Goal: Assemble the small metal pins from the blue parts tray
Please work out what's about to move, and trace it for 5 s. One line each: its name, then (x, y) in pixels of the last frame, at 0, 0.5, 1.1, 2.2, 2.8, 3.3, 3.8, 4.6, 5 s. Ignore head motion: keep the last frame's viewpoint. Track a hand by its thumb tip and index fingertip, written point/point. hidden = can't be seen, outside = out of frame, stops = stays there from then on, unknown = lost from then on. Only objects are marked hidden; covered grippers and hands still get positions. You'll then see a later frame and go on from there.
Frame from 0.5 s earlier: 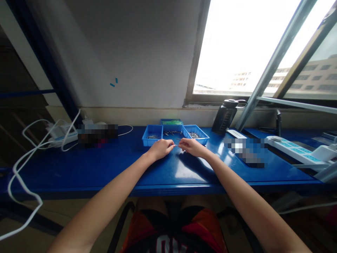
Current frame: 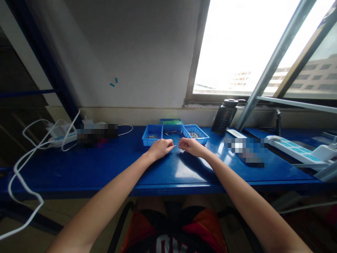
small metal pin: (176, 145) (178, 144) (178, 144) (177, 147) (176, 146) (178, 144) (192, 132) hidden hidden
left hand: (174, 147)/(172, 148) (177, 145)/(175, 146) (176, 145)/(178, 143) (176, 149)/(173, 148) (173, 148)/(172, 147) (173, 143)/(171, 146) (173, 148)/(171, 148) stops
right hand: (179, 147)/(180, 147) (179, 143)/(181, 149) (179, 141)/(180, 147) (178, 147)/(179, 149) (181, 147)/(180, 146) (180, 142)/(181, 148) (193, 131)/(193, 133) (177, 138)/(175, 139) (177, 139)/(172, 139)

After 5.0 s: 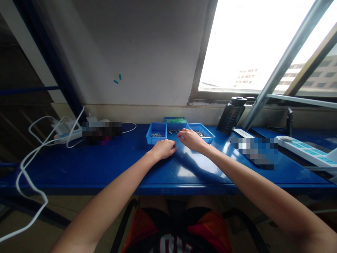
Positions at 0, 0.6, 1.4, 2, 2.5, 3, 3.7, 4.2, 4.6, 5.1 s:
small metal pin: (177, 136) (180, 147) (181, 145) (182, 145) (181, 147) (181, 146) (181, 143) stops
left hand: (176, 149)/(174, 149) (178, 150)/(176, 151) (179, 146)/(178, 147) (182, 147)/(181, 145) (181, 149)/(178, 149) (178, 147)/(177, 148) stops
right hand: (181, 138)/(177, 138) (185, 147)/(182, 147) (185, 146)/(184, 147) (183, 147)/(182, 148) (183, 147)/(183, 150) (185, 145)/(185, 146) (186, 142)/(186, 147) (186, 142)/(188, 148) (185, 147)/(186, 146) (185, 144)/(186, 146)

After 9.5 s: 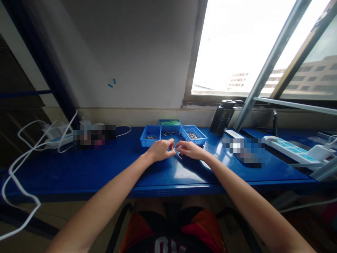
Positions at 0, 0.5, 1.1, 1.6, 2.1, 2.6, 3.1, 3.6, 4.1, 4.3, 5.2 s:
right hand: (177, 150)/(175, 149) (177, 148)/(178, 151) (179, 148)/(179, 148) (180, 142)/(180, 149) (178, 147)/(179, 151) stops

